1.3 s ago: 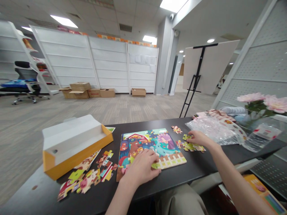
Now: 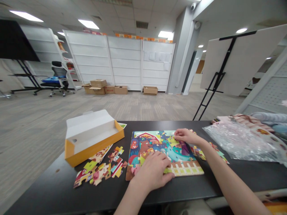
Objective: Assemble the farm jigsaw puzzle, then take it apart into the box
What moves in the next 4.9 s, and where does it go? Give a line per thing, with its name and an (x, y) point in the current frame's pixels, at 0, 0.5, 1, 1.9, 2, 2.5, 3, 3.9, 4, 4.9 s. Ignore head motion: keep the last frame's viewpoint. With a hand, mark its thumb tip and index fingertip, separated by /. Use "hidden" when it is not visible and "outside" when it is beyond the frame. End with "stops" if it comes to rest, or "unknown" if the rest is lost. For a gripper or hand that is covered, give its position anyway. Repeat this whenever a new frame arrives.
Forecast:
yellow-green puzzle piece: (173, 141) (172, 145) (172, 145) (165, 139) (165, 139) (169, 141) (171, 144) (171, 139) stops
right hand: (173, 138)/(176, 138) (178, 149)/(172, 141) (175, 145)/(173, 141) (168, 138)/(167, 137) (169, 138)/(167, 137) (171, 140)/(172, 139) (174, 144)/(175, 141) (173, 139)/(174, 138) (173, 138)/(174, 138) (174, 142)/(171, 139)

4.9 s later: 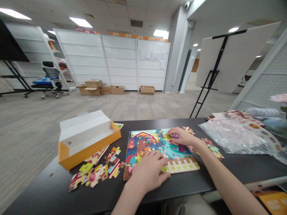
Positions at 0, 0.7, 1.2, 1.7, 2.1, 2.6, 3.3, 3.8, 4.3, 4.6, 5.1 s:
pink and cream puzzle piece: (187, 129) (187, 129) (187, 129) (184, 129) (183, 133) (185, 148) stops
left hand: (170, 176)/(168, 168) (170, 175)/(168, 168) (169, 175)/(167, 169) (169, 176)/(167, 169) (169, 176)/(167, 168) (169, 176)/(167, 168) (169, 174)/(167, 168) (169, 175)/(166, 169) (169, 171)/(166, 168) stops
right hand: (171, 140)/(168, 137) (170, 141)/(165, 136) (172, 138)/(167, 134) (183, 131)/(187, 130) (186, 138)/(182, 132) (190, 157)/(183, 151) (186, 147)/(181, 148) (189, 127)/(192, 131) (197, 136)/(200, 138) (193, 151)/(189, 141) (191, 146)/(188, 142)

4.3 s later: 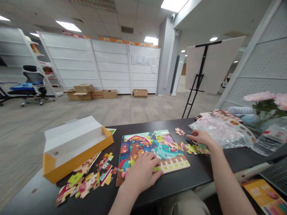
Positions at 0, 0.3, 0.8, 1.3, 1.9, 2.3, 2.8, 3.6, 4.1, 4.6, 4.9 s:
red and purple puzzle piece: (182, 146) (182, 145) (181, 141) (176, 133) (136, 147) (126, 148) stops
left hand: (161, 171)/(159, 169) (161, 171)/(159, 169) (162, 170)/(160, 172) (153, 161)/(154, 159) (135, 154)/(139, 141) (122, 152)/(126, 145) (123, 152)/(126, 144) (123, 153)/(125, 145) (103, 153)/(107, 146) (70, 175)/(74, 173) (82, 176)/(84, 176)
right hand: (187, 136)/(190, 137) (184, 149)/(180, 141) (181, 145)/(179, 142) (175, 135)/(174, 131) (141, 144)/(136, 137) (146, 139)/(142, 138) (143, 143)/(140, 144) stops

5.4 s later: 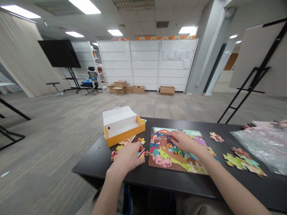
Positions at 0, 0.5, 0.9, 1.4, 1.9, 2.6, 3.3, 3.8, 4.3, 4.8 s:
red and white striped puzzle piece: (142, 153) (148, 145) (165, 144) (164, 137) (165, 135) (163, 135) (163, 130) (169, 135) stops
left hand: (141, 159)/(141, 151) (146, 143)/(146, 139) (165, 143)/(163, 138) (166, 138)/(161, 134) (165, 140)/(157, 137) (168, 140)/(162, 134) (161, 134)/(161, 131) (165, 139)/(164, 136) (164, 139)/(164, 138) (162, 139)/(164, 137)
right hand: (172, 139)/(169, 139) (170, 136)/(169, 135) (165, 140)/(163, 139) (168, 136)/(165, 135) (169, 131)/(169, 134) (167, 135)/(168, 139) (171, 129)/(170, 129) (175, 137)/(175, 137) (173, 137)/(171, 137) (170, 140)/(166, 137)

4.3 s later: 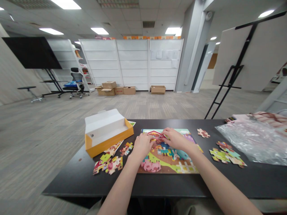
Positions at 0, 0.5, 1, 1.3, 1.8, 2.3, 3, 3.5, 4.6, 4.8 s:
brown multicolored puzzle piece: (127, 149) (127, 149) (127, 149) (128, 148) (129, 147) (152, 140) (165, 144) stops
left hand: (154, 141)/(153, 140) (152, 141)/(153, 139) (152, 141)/(155, 139) (135, 138)/(138, 136) (126, 153)/(126, 147) (150, 145)/(153, 138) (155, 142)/(158, 142) (157, 140)/(156, 141) (162, 146)/(162, 146) (162, 147)/(161, 146)
right hand: (163, 138)/(161, 138) (160, 142)/(156, 138) (159, 141)/(156, 139) (158, 141)/(156, 139) (158, 141)/(156, 139) (163, 134)/(162, 135) (167, 144)/(170, 142) (170, 144)/(169, 140) (166, 145)/(168, 143) (166, 145)/(168, 142)

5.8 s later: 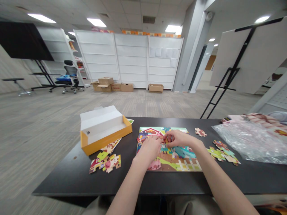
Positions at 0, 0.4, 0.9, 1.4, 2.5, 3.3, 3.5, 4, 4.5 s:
left hand: (160, 144)/(163, 143) (159, 144)/(161, 144) (160, 145)/(161, 138) (161, 144)/(162, 140) (161, 145)/(162, 142) (171, 171)/(165, 143) (170, 178)/(166, 144) stops
right hand: (167, 147)/(165, 142) (166, 146)/(164, 142) (166, 146)/(164, 141) (168, 146)/(165, 143) (167, 146)/(165, 144) (168, 146)/(167, 144) (167, 143)/(165, 141) (167, 138)/(163, 138) (164, 141)/(163, 139)

